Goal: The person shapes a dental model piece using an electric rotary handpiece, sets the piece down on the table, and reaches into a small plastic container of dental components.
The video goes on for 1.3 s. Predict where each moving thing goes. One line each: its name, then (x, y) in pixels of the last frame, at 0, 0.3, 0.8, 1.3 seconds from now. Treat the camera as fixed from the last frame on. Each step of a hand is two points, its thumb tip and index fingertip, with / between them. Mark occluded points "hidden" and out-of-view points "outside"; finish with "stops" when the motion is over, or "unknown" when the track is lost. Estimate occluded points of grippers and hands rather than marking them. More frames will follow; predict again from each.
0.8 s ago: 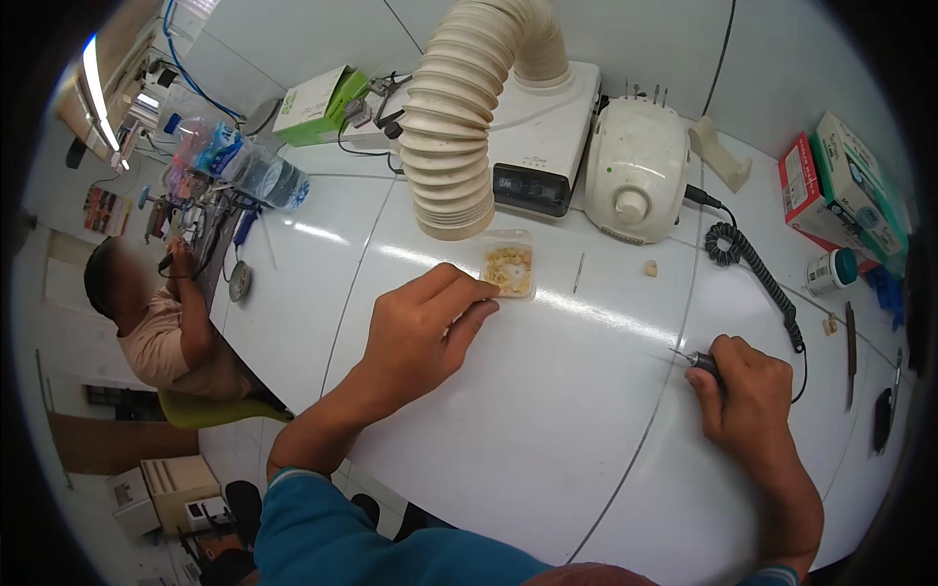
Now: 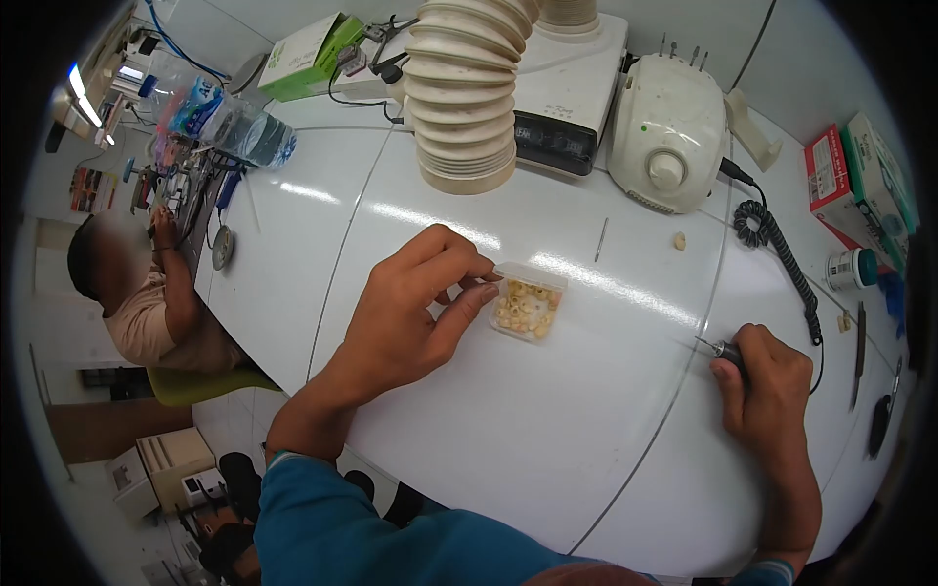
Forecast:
left hand: (483, 296)/(487, 286) (488, 302)/(497, 292) (503, 312)/(505, 298) (504, 301)/(505, 289)

